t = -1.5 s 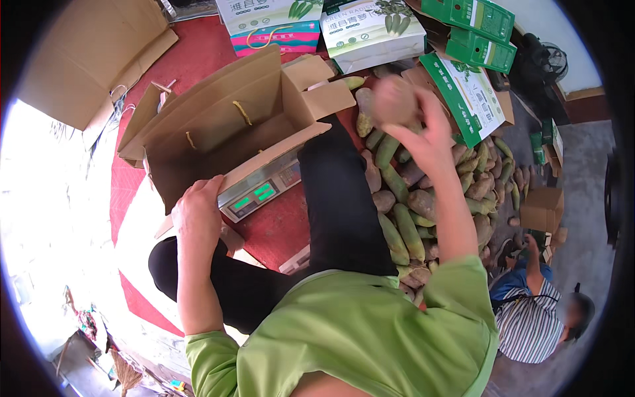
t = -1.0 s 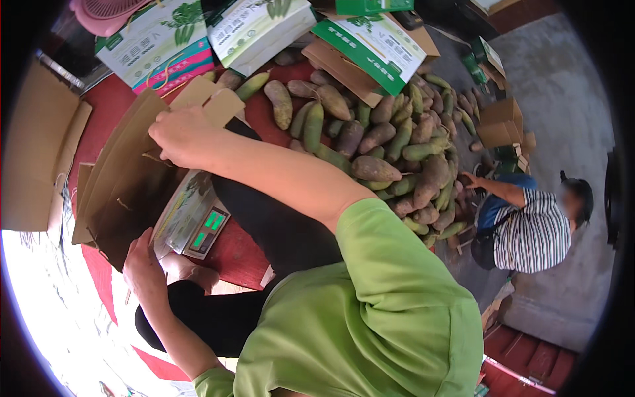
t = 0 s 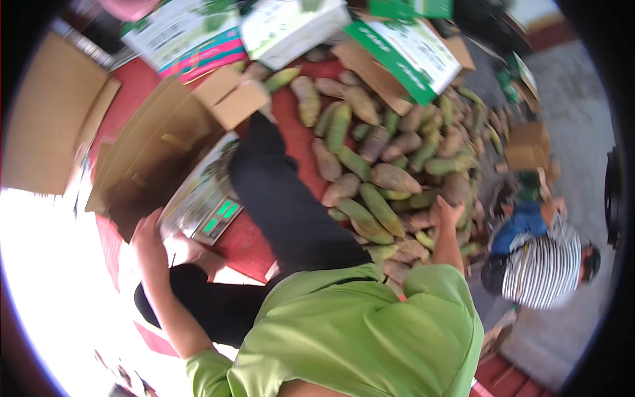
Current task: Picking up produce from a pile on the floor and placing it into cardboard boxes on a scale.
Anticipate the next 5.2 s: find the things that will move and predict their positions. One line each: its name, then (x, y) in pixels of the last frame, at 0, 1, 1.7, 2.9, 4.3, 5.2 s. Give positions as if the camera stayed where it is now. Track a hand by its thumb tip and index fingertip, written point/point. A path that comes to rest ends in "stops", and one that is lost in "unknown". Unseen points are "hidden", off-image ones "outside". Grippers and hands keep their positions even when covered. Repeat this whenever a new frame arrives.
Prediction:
large cardboard gift box with yellow handles: (174, 159) (153, 185) (156, 176) (168, 165) (163, 168) (168, 166)
large brown muddy radish: (455, 189) (149, 140) hidden hidden hidden hidden
green radish with pointed tip: (362, 218) (362, 218) (362, 218) (362, 218) (362, 218) (351, 211)
left hand: (152, 231)/(156, 213) (171, 234)/(168, 215) (171, 232)/(170, 215) (151, 229)/(154, 213) (154, 227)/(158, 213) (156, 233)/(159, 214)
right hand: (437, 196)/(458, 196) (243, 120)/(197, 74) (183, 200)/(167, 187) (379, 225)/(392, 209) (186, 146)/(171, 122) (357, 221)/(365, 199)

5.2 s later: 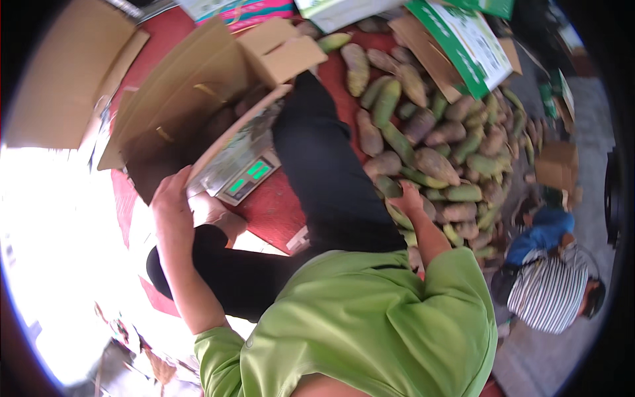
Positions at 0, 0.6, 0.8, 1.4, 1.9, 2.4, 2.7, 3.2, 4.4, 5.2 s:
large cardboard gift box with yellow handles: (203, 114) (190, 130) (189, 132) (188, 126) (172, 150) (170, 155) (166, 162) (171, 166) (181, 125) (194, 116)
green radish with pointed tip: (390, 191) (390, 119) (329, 38) (152, 146) hidden hidden hidden hidden (200, 135) (200, 135)
left hand: (180, 190)/(186, 169) (194, 196)/(193, 171) (194, 193)/(193, 169) (187, 193)/(192, 172) (205, 175)/(207, 163) (211, 148)/(199, 150) (202, 157)/(192, 158) (208, 165)/(198, 166) (201, 173)/(190, 155) (198, 185)/(186, 164)
right hand: (390, 201)/(401, 181) (399, 141)/(406, 114) (357, 69)/(357, 22) (168, 142)/(144, 122) (381, 79)/(376, 69) (255, 88)/(251, 84) (258, 94)/(255, 91) (351, 136)/(347, 131) (375, 145)/(379, 144) (394, 128)/(404, 121)

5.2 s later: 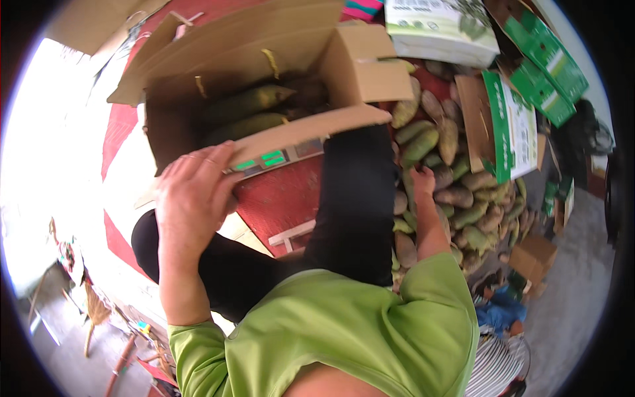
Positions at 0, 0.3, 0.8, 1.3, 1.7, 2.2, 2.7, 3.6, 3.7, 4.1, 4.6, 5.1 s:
large cardboard gift box with yellow handles: (258, 94) (236, 105) (233, 104) (218, 113) (207, 117) (243, 119) (256, 105) (256, 115) (257, 115) (249, 109) (243, 111) (242, 112)
plump green radish with root: hidden hidden (432, 135) (448, 16) (274, 41) (270, 113) stops
thick green radish with root: hidden hidden hidden hidden hidden hidden hidden hidden hidden (403, 225) (482, 126) (313, 38)
left hand: (232, 174)/(226, 145) (235, 189)/(228, 157) (235, 186)/(229, 158) (226, 170)/(224, 148) (222, 167)/(219, 150) (216, 162)/(212, 141) (196, 161)/(194, 138) (207, 168)/(205, 147) (206, 168)/(204, 149) (204, 176)/(202, 159) stops
right hand: (410, 169)/(420, 166) (410, 151)/(425, 157) (414, 143)/(423, 140) (426, 61)/(442, 13) (292, 96)/(271, 37) (436, 113)/(439, 95) (398, 221)/(401, 215) (381, 237)/(386, 233) (382, 238)/(386, 233) (395, 233)/(404, 223) (502, 157)/(527, 139) (311, 50)/outside

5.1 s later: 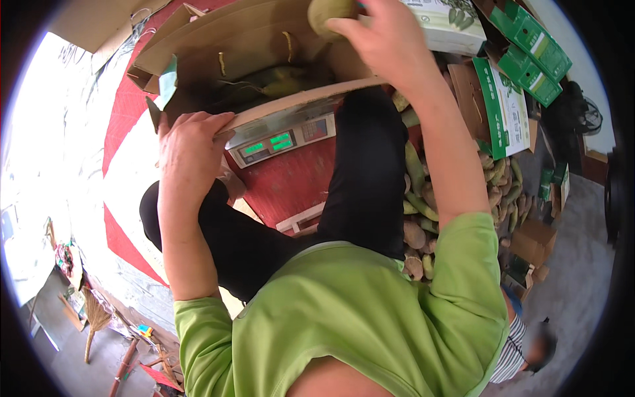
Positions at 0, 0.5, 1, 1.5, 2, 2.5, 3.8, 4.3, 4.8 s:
large cardboard gift box with yellow handles: (268, 74) (293, 77) (320, 72) (323, 69) (304, 84) (295, 83) (287, 89) (282, 76) (266, 65)
thick green radish with root: (332, 15) (295, 62) stops
left hand: (225, 132)/(229, 117) (215, 126)/(217, 107) (223, 117)/(218, 91) (229, 112)/(225, 86) (241, 116)/(238, 90) (245, 120)/(240, 91) (236, 119)/(229, 90) (236, 119)/(226, 91) (223, 124)/(216, 93)
right hand: (339, 15)/outside (434, 119)/(435, 105) (418, 225)/(421, 220) (439, 220)/(443, 215) (445, 218)/(446, 215) (440, 222)/(440, 218) (432, 208)/(429, 207) (436, 200)/(432, 203) (461, 117)/(461, 111)

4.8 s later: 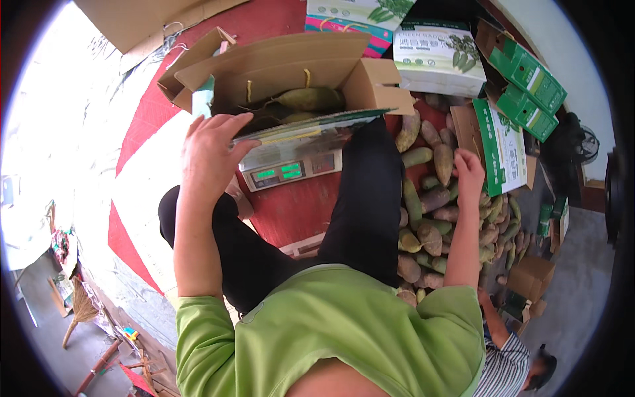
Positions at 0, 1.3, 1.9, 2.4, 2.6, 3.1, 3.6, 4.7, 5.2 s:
large cardboard gift box with yellow handles: (293, 99) (141, 182) (163, 330) (215, 342) (215, 342) hidden hidden hidden hidden
thick green radish with root: (310, 99) (164, 160) (178, 299) hidden hidden hidden hidden hidden hidden
left hand: (250, 143)/(248, 116) (125, 232)/(127, 229) (164, 360)/(165, 359) (156, 336)/(151, 331) (157, 281)/(153, 271) (232, 160)/(238, 145) (242, 178)/(241, 173) (292, 153)/(295, 146) (291, 153)/(295, 146)
right hand: (458, 156)/(458, 151) (155, 60)/(155, 50) (168, 286)/(167, 281) (163, 265)/(164, 263) (212, 185)/(214, 179) (429, 202)/(427, 203) (408, 197)/(407, 196) (498, 68)/(511, 68) (519, 70)/(523, 74)

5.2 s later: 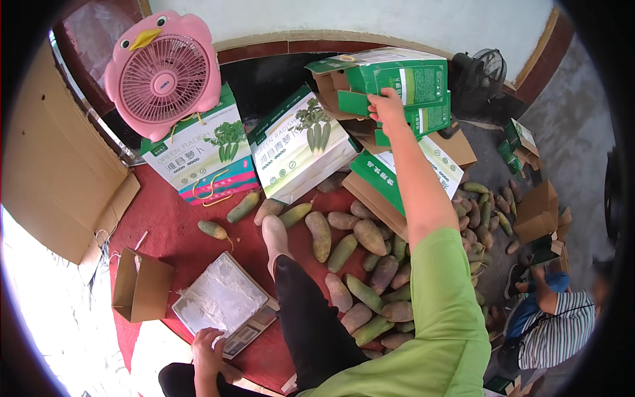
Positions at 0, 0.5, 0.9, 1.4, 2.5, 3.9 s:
green and white gift box: (382, 84) (319, 152) (204, 356) (218, 351) (212, 332) (185, 337)
stout green radish: (451, 287) (451, 287) (451, 287) (451, 287) (446, 280) (159, 340)
left hand: (223, 342)/(221, 336) (220, 342)/(209, 326) (202, 378)/(185, 362) (192, 372)/(191, 364) (192, 365)/(190, 358) (190, 357)/(191, 350)
right hand: (366, 97)/(376, 92) (424, 154)/(421, 144) (256, 310)/(249, 297) (235, 298)/(234, 290) (454, 274)/(456, 282) (179, 339)/(153, 309)

